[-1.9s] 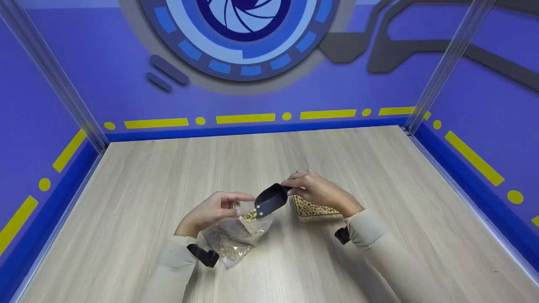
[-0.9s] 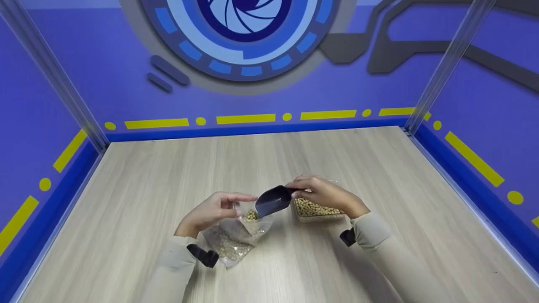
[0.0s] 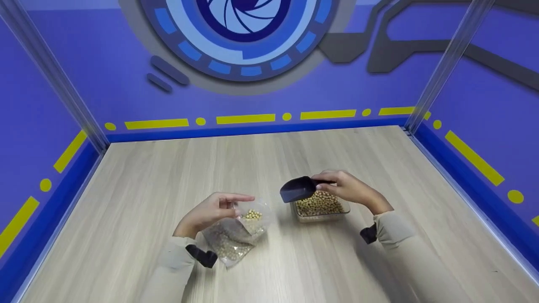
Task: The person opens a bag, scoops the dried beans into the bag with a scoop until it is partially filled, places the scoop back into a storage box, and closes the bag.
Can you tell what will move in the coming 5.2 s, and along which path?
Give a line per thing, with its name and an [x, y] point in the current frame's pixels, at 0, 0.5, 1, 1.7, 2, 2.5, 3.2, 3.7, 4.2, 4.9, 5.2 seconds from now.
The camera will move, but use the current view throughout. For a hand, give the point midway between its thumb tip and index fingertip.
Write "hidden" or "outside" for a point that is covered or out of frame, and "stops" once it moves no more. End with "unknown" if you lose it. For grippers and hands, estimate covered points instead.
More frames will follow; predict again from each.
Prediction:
black plastic scoop: [299, 189] [320, 186] [330, 185] [336, 191] [337, 191] [341, 192] [335, 199] [332, 199] [327, 199] [319, 198] [318, 199]
right hand: [315, 187] [336, 185] [346, 183] [349, 187] [349, 188] [354, 190] [347, 197] [343, 197] [339, 197] [329, 199] [327, 201]

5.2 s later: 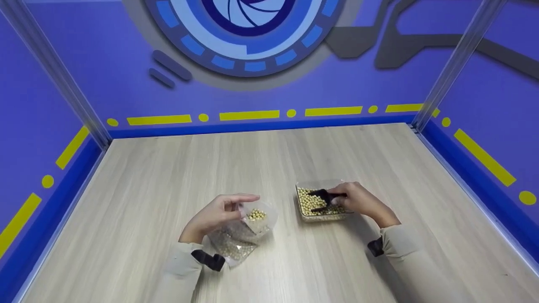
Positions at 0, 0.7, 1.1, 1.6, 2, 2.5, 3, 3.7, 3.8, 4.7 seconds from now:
black plastic scoop: [323, 198] [322, 198] [320, 199] [320, 200] [321, 199] [322, 197] [324, 194] [320, 189] [318, 188] [290, 194]
right hand: [332, 200] [332, 201] [333, 199] [336, 198] [337, 196] [339, 195] [341, 195] [338, 190] [335, 189] [307, 192]

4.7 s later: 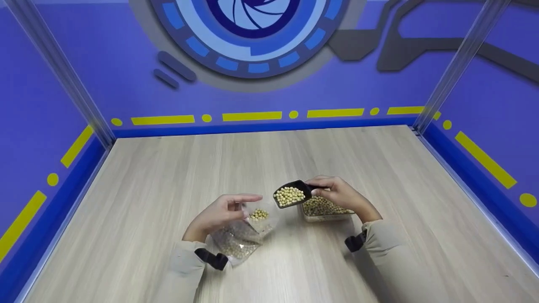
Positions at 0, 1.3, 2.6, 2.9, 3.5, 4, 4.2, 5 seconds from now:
black plastic scoop: [292, 194] [280, 199] stops
right hand: [309, 192] [298, 194] [295, 192] stops

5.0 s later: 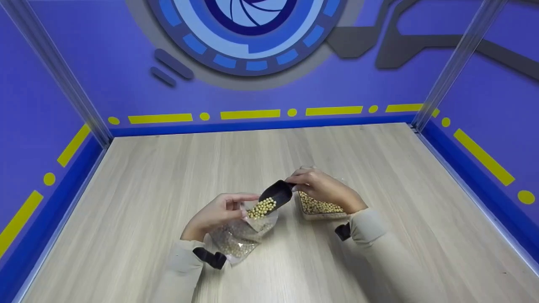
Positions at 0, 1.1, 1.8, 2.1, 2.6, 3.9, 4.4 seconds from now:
black plastic scoop: [276, 195] [277, 195] [305, 183] [322, 181] [337, 189] [332, 197] [329, 198]
right hand: [291, 189] [295, 187] [323, 180] [338, 179] [351, 184] [344, 192] [341, 194]

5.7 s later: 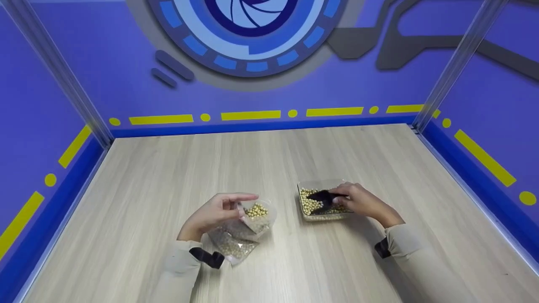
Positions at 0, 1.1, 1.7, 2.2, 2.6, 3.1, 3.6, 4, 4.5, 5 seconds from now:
black plastic scoop: [323, 199] [321, 201] [322, 200] [323, 201] [323, 200] [324, 199] [325, 194] [324, 190] [314, 186] [300, 187]
right hand: [333, 199] [334, 199] [335, 199] [337, 198] [339, 198] [340, 197] [343, 194] [341, 189] [332, 186] [318, 185]

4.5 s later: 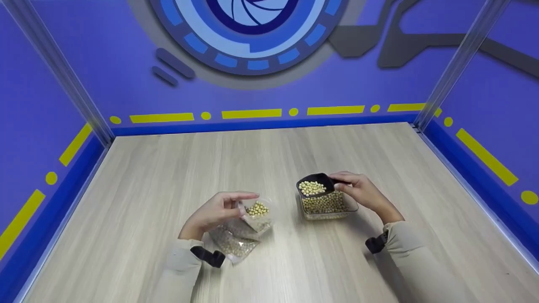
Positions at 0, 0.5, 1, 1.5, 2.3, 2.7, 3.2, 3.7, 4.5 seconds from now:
black plastic scoop: [315, 185] [301, 186] [286, 191] [277, 197] [274, 198] [274, 198] [273, 198] stops
right hand: [333, 185] [319, 184] [304, 187] [296, 191] [292, 191] [291, 191] [290, 190] [289, 189] [287, 186]

